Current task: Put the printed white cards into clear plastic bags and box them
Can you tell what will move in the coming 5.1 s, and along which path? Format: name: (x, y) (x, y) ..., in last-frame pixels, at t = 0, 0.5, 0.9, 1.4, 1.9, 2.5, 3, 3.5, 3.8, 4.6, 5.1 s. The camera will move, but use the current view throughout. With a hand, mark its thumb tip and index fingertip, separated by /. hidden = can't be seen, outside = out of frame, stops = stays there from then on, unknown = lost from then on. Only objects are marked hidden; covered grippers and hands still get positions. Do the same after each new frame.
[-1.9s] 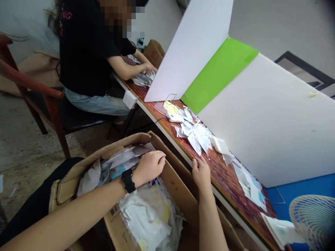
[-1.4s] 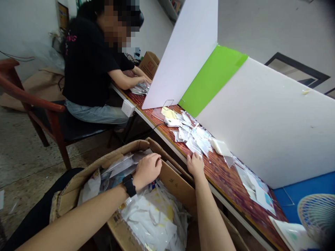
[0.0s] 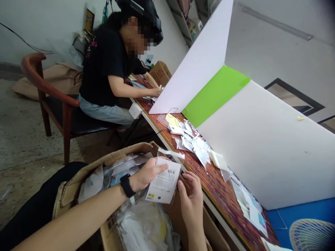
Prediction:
printed white card in clear bag: (164, 181) (162, 196) (156, 197) (166, 197) (165, 199) (167, 199) (165, 201) (162, 192) (161, 187) (161, 186) (165, 201)
white adhesive backing strip: (172, 153) (180, 169) (176, 170) (174, 178) (173, 182) (173, 184) (173, 186) (185, 184) (209, 189) hidden hidden
left hand: (171, 165)/(173, 163) (174, 176)/(177, 176) (171, 168)/(174, 175) (174, 184)/(173, 193) (171, 191)/(170, 199) (170, 192)/(172, 200) (170, 194)/(169, 202) unknown
right hand: (180, 182)/(182, 177) (177, 184)/(175, 179) (173, 183)/(171, 180) (175, 186)/(172, 180) (175, 189)/(172, 187) (177, 192)/(173, 187) (176, 189)/(172, 190) (190, 182)/(187, 184) (221, 188)/(219, 191) (178, 189)/(175, 197) (186, 183)/(184, 184)

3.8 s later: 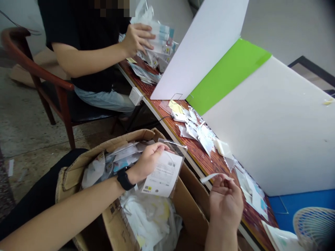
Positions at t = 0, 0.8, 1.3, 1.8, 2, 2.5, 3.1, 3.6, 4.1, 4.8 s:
printed white card in clear bag: (163, 174) (163, 172) (168, 188) (176, 197) (177, 202) (181, 196) (180, 187) (178, 184) (174, 179) (174, 184)
left hand: (165, 147)/(170, 151) (164, 143)/(166, 147) (174, 157)/(180, 161) (172, 165)/(178, 166) (170, 168)/(176, 172) (167, 172)/(178, 176) (171, 173)/(178, 176) (176, 170)/(180, 159) (177, 165)/(177, 153) (175, 161)/(181, 159)
right hand: (228, 176)/(226, 179) (181, 176)/(178, 184) (191, 170)/(188, 171) (197, 177)/(197, 171) (201, 182)/(201, 182) (204, 183)/(204, 182) (208, 180)/(203, 178) (198, 178)/(200, 170) (182, 168)/(191, 162) (192, 172)/(189, 178)

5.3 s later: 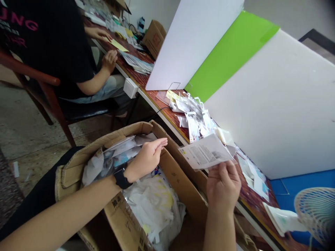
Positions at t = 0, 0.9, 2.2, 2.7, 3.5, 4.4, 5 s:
printed white card in clear bag: (193, 128) (194, 128) (175, 148) (167, 167) (167, 169) (175, 178) (163, 162)
white adhesive backing strip: hidden hidden (178, 117) (188, 141) (187, 144) (183, 159) (186, 178)
left hand: (163, 144)/(169, 139) (158, 143)/(162, 139) (177, 140)/(180, 135) (178, 155)/(182, 153) (173, 147)/(179, 149) (178, 164)/(186, 158) (157, 138)/(159, 132)
right hand: (218, 160)/(219, 155) (185, 142)/(186, 138) (185, 162)/(183, 162) (185, 159)/(184, 153) (184, 158)/(182, 154) (187, 159)/(185, 162) (195, 172)/(195, 175)

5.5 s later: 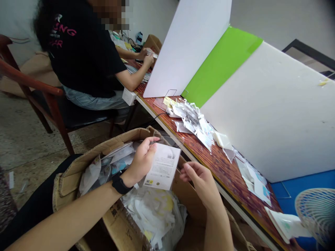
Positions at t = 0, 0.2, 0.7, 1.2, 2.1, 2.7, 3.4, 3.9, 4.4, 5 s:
printed white card in clear bag: (162, 167) (166, 174) (168, 183) (171, 186) (172, 176) (171, 180) (194, 156) (184, 159) (181, 160) (168, 163)
left hand: (158, 143)/(160, 140) (166, 148)/(169, 147) (166, 153)/(167, 152) (162, 158)/(164, 159) (173, 160)/(169, 156) (167, 156)/(170, 153) (160, 150)/(165, 150) (158, 147)/(163, 147) (165, 160)/(169, 155) (158, 167)/(163, 171)
right hand: (184, 164)/(180, 168) (187, 159)/(183, 157) (190, 164)/(188, 161) (196, 173)/(193, 169) (176, 160)/(189, 154) (187, 169)/(183, 160) (201, 161)/(200, 173) (193, 148)/(194, 145) (192, 148)/(195, 145) (194, 145)/(198, 142)

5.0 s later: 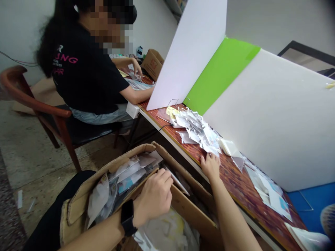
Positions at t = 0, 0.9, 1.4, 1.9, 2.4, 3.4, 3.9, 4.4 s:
printed white card in clear bag: (175, 181) (148, 153) (107, 172) stops
printed white card in clear bag: (210, 146) (211, 154) (219, 151) (179, 196) (175, 201) (183, 206) (184, 209) (167, 188)
white adhesive backing strip: hidden hidden hidden (192, 165) (193, 172) (191, 184) (193, 189) (219, 193)
left hand: (167, 187)/(172, 192) (147, 161)/(152, 160) (167, 169)/(172, 164) (180, 174)/(183, 176) (179, 173)/(183, 173) (185, 192)/(197, 186) (185, 196)/(199, 188) (165, 164)/(167, 158)
right hand: (200, 157)/(204, 153) (202, 158)/(205, 156) (226, 153)/(224, 152) (193, 193)/(196, 182) (187, 191)/(187, 180) (193, 192)/(190, 185) (196, 193)/(192, 193) (240, 199)/(239, 202)

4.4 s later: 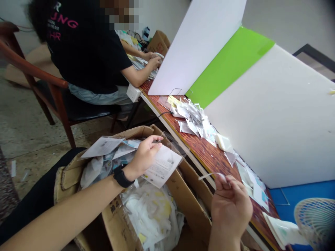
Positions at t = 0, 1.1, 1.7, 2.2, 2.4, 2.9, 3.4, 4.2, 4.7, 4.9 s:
printed white card in clear bag: (162, 166) (170, 177) (174, 185) (175, 188) (176, 187) (177, 185) (178, 183) (172, 182) (169, 183) (170, 185)
left hand: (162, 145)/(164, 140) (172, 154)/(172, 151) (172, 161)/(173, 158) (169, 162)/(170, 161) (167, 161)/(171, 163) (168, 165)/(173, 162) (178, 166)/(174, 160) (177, 164)/(173, 149) (176, 170)/(173, 154) (171, 170)/(173, 155)
right hand: (230, 181)/(229, 183) (192, 169)/(189, 173) (198, 174)/(197, 170) (202, 182)/(200, 180) (205, 184)/(201, 180) (200, 181)/(200, 176) (185, 173)/(193, 166) (185, 173)/(183, 177) (181, 173)/(180, 179) (182, 174)/(180, 176)

